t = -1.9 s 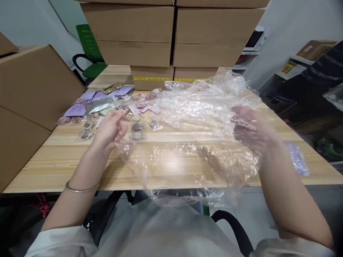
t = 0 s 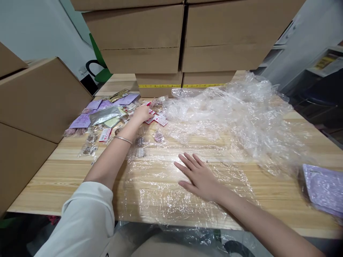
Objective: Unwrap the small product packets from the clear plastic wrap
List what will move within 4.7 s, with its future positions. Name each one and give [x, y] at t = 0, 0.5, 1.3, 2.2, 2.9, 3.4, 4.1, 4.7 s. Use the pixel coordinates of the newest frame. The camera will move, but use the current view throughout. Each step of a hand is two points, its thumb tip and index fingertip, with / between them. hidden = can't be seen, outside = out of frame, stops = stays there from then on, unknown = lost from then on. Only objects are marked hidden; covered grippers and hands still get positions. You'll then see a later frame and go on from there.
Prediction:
clear plastic wrap sheet: [185, 189] [185, 189] [185, 189] [188, 195] [188, 167] [190, 173] [181, 175] [184, 176]
red and white packets: [150, 113] [185, 178] [188, 180] [188, 180] [188, 180] [188, 180] [181, 184] [181, 175]
left hand: [152, 115]/[148, 111] [186, 188]/[185, 179] [167, 183]/[170, 169] [138, 211]/[148, 208] [136, 170]/[131, 172] [168, 189]/[178, 171] [129, 172]/[127, 176] [135, 170]/[132, 163]
right hand: [179, 183]/[173, 164] [202, 159]/[193, 148] [249, 190]/[257, 189] [246, 226]/[234, 232] [244, 163]/[251, 159] [201, 198]/[195, 171] [236, 178]/[236, 184] [236, 185]/[240, 172]

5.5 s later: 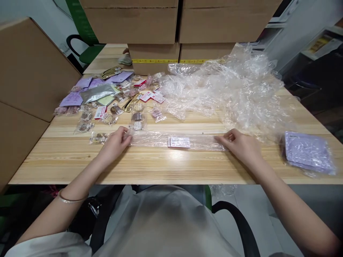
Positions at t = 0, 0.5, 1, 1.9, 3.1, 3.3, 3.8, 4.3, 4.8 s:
clear plastic wrap sheet: [176, 141] [182, 141] [163, 136] [151, 133] [181, 136] [180, 137] [187, 140] [182, 138] [183, 141]
red and white packets: [179, 142] [181, 143] [173, 143] [169, 141] [181, 139] [179, 140] [184, 141] stops
left hand: [132, 137]/[129, 133] [188, 159]/[190, 142] [169, 149]/[176, 144] [151, 135]/[151, 140] [184, 156]/[185, 137] [180, 155]/[186, 140] [181, 153]/[190, 143] [178, 148]/[184, 139] [173, 147]/[186, 137]
right hand: [218, 137]/[226, 136] [189, 162]/[192, 151] [178, 146]/[170, 134] [168, 149]/[166, 136] [190, 144]/[190, 134] [183, 149]/[181, 134] [202, 151]/[192, 136] [183, 141]/[180, 124] [187, 155]/[180, 132]

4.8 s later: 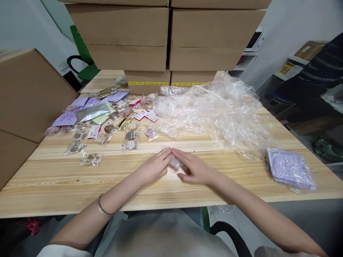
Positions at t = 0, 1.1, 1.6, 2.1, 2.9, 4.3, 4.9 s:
clear plastic wrap sheet: [175, 163] [293, 157] [284, 158] [285, 151] [280, 154] stops
red and white packets: [175, 163] [293, 157] [284, 158] [286, 151] [280, 154] stops
clear plastic wrap sheet: hidden hidden hidden hidden [168, 144] [174, 173] [177, 183]
left hand: [166, 167]/[179, 156] [173, 167]/[177, 158] [172, 167]/[175, 158] [173, 168]/[178, 160] [167, 158]/[171, 149] [169, 162]/[172, 152] [164, 161]/[172, 159]
right hand: [181, 175]/[172, 152] [291, 158]/[291, 163] [275, 162]/[292, 164] [283, 152]/[302, 150] [186, 119]/[187, 132] [173, 161]/[180, 166] [189, 158]/[194, 173]

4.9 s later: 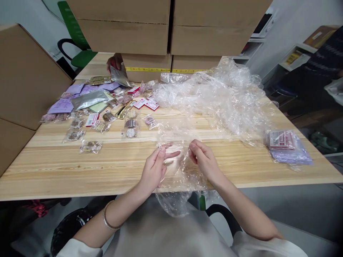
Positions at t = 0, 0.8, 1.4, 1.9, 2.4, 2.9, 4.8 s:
clear plastic wrap sheet: [177, 168] [181, 165] [175, 156] [181, 157] [184, 160] [183, 160] [174, 163]
left hand: [165, 146]/[172, 145] [173, 162]/[175, 155] [132, 138]/[135, 143] [142, 145]/[138, 145] [174, 182]/[184, 160] [173, 174]/[180, 162] [119, 114]/[119, 114]
right hand: [190, 143]/[194, 158] [184, 141]/[187, 146] [219, 123]/[222, 127] [223, 145]/[224, 141] [209, 131]/[209, 138] [212, 127]/[211, 134] unknown

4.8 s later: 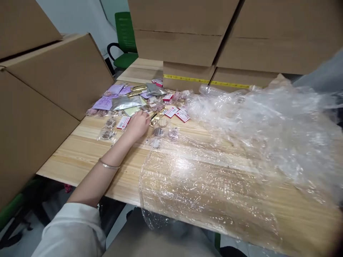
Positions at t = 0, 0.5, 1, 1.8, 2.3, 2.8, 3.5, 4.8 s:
clear plastic wrap sheet: [204, 189] [204, 189] [204, 189] [204, 189] [204, 189] [204, 189] [201, 194] [184, 189]
gold foil sachet: [156, 116] [157, 115] [196, 174] [194, 187] [198, 183] stops
gold foil sachet: [138, 91] [138, 91] [138, 91] [141, 88] [202, 146] [201, 178] [197, 179] [189, 190]
left hand: [151, 119]/[150, 119] [155, 116]/[152, 119] [196, 172]/[191, 178] [144, 96]/[140, 92] [174, 154]/[185, 136] [208, 183]/[199, 159] [192, 194]/[197, 174] [206, 173]/[206, 151]

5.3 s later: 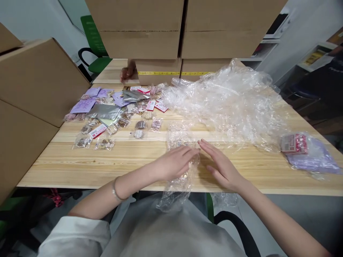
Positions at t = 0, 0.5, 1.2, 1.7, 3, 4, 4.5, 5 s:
clear plastic wrap sheet: [180, 166] [178, 162] [178, 148] [178, 151] hidden hidden hidden hidden
gold foil sachet: [174, 162] [177, 158] [176, 155] [174, 155] hidden hidden hidden hidden
wrapped bundle of purple packets: [313, 157] [313, 157] [313, 157] [313, 157] [313, 157] [325, 154] hidden hidden
left hand: [188, 164]/[199, 154] [166, 180]/[176, 175] [169, 173]/[183, 157] [168, 163]/[180, 155] [185, 134]/[185, 138] [192, 145]/[193, 149] [189, 140]/[190, 145] [192, 144]/[192, 149]
right hand: [206, 167]/[198, 147] [185, 199]/[177, 176] [183, 143]/[184, 129] [175, 140]/[170, 136] [285, 76]/[289, 76] [323, 148]/[331, 149] unknown

